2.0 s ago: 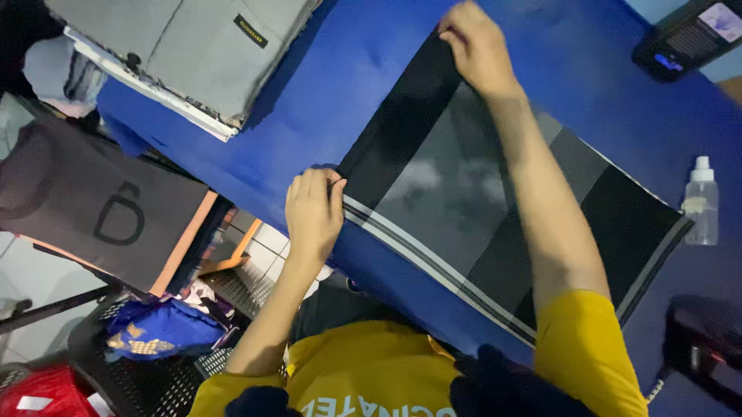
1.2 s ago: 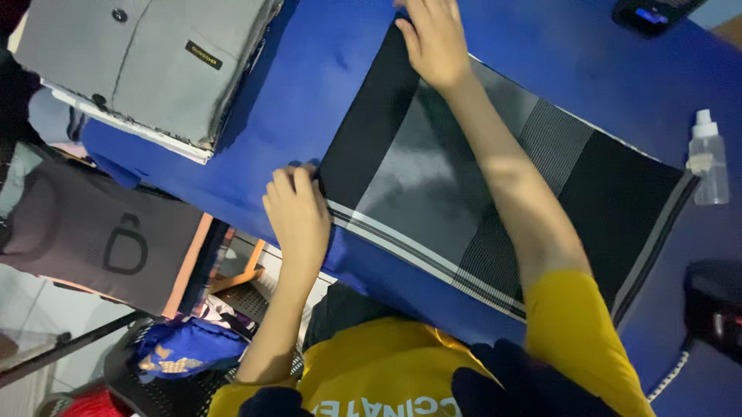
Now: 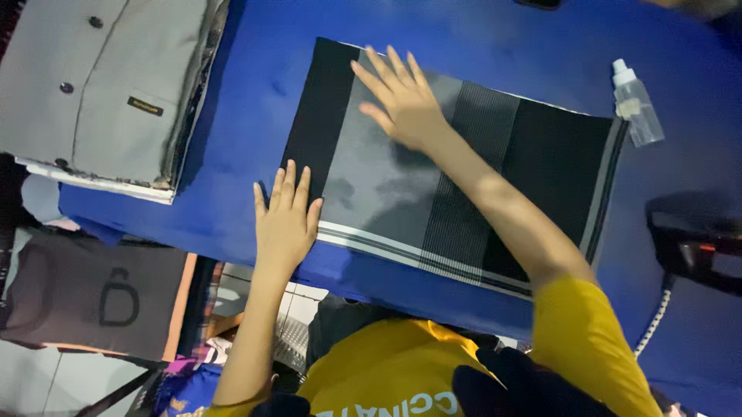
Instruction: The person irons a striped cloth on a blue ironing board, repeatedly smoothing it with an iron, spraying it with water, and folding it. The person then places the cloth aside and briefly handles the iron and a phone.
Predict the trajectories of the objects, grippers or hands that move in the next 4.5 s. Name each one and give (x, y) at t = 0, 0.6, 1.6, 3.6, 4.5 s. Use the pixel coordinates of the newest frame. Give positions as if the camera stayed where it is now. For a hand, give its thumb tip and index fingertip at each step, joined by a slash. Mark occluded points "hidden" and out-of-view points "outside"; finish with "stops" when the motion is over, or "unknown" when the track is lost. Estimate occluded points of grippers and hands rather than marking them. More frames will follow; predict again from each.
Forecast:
black and chrome clothes iron: (701, 241) (701, 241) (701, 241) (652, 134) (384, 159)
left hand: (321, 199)/(305, 165) (357, 160)/(341, 123) (418, 111)/(421, 75) (265, 203)/(259, 206) (266, 212)/(260, 218)
right hand: (360, 117)/(353, 73) (517, 205)/(533, 169) (460, 178)/(469, 140) (628, 151)/(675, 149) (326, 154)/(363, 140)

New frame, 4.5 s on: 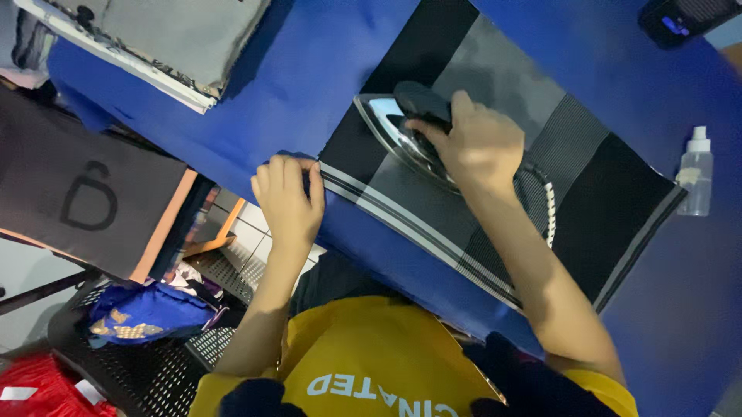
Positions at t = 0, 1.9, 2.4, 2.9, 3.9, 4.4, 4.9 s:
black and chrome clothes iron: (435, 139) hidden (443, 130) (409, 195) (495, 163) (523, 115) (529, 142)
left hand: (317, 165)/(310, 170) (313, 164)/(305, 166) (284, 159)/(285, 161) (283, 159)/(283, 161) (315, 164)/(295, 157) (312, 170)/(295, 166) (314, 171)/(294, 168)

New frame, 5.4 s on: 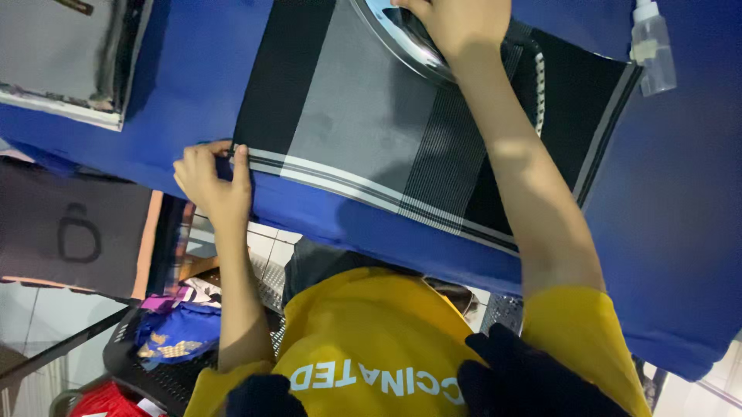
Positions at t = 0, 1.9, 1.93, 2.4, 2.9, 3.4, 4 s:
black and chrome clothes iron: (429, 29) (564, 74) (564, 77) (508, 206) (469, 150) (432, 188) (358, 136)
right hand: (398, 3)/(430, 1) (555, 58)/(572, 50) (552, 63)/(573, 52) (487, 210)/(520, 191) (441, 144)/(492, 138) (406, 189)/(450, 178) (322, 132)/(365, 109)

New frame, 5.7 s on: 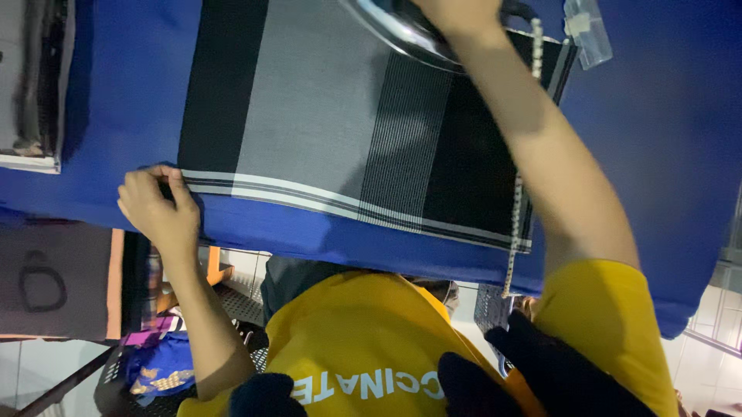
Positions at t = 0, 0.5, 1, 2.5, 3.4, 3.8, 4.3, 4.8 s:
black and chrome clothes iron: hidden (505, 39) (575, 79) (576, 133) (528, 165) (531, 116) (503, 133) (451, 126)
left hand: (178, 171)/(173, 181) (180, 172)/(174, 181) (176, 178)/(172, 183) (170, 189)/(162, 191) (167, 205)/(158, 211) (167, 201)/(159, 207) (172, 180)/(169, 190) (177, 182)/(172, 197)

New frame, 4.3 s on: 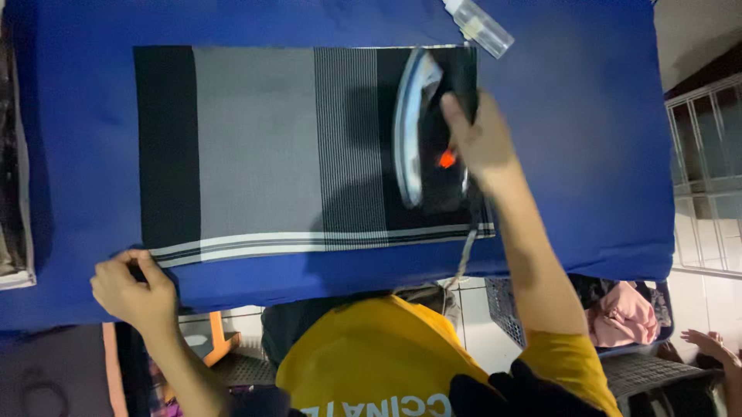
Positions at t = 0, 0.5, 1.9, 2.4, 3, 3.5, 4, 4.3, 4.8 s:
black and chrome clothes iron: (431, 130) (386, 137) (317, 125) (294, 64) (341, 191) (250, 116) (200, 62) (199, 42) (215, 36)
left hand: (144, 256)/(144, 266) (149, 257)/(148, 272) (155, 244)/(151, 256) (149, 234)/(147, 242) (149, 236)/(146, 243) (150, 234)/(146, 242) (155, 225)/(146, 238) stops
right hand: (447, 106)/(459, 112) (378, 108)/(397, 117) (294, 83)/(330, 61) outside (310, 206)/(344, 169) (214, 125)/(251, 93) (162, 69)/(192, 23) (149, 32)/outside (171, 28)/outside

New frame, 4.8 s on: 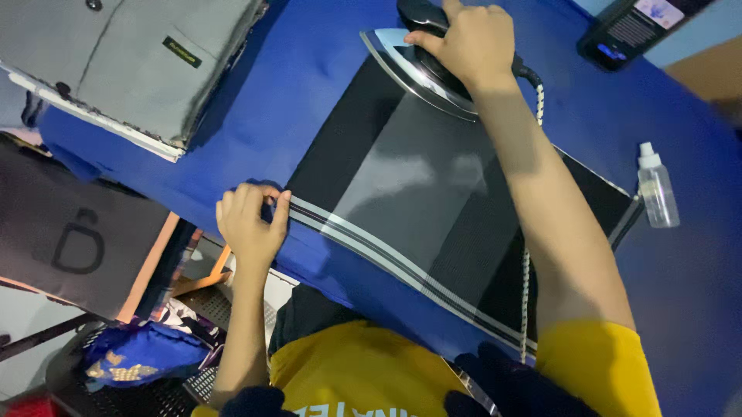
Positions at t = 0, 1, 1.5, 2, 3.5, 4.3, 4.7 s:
black and chrome clothes iron: (435, 70) (540, 146) (588, 184) (653, 244) (559, 300) (612, 296) (613, 324)
left hand: (289, 190)/(275, 198) (276, 195)/(263, 205) (266, 198)/(255, 207) (257, 204)/(246, 209) (249, 216)/(236, 223) stops
right hand: (409, 44)/(448, 6) (519, 133)/(565, 117) (577, 169)/(619, 152) (649, 221)/(690, 211) (574, 287)/(622, 267) (639, 282)/(687, 267) (641, 316)/(685, 299)

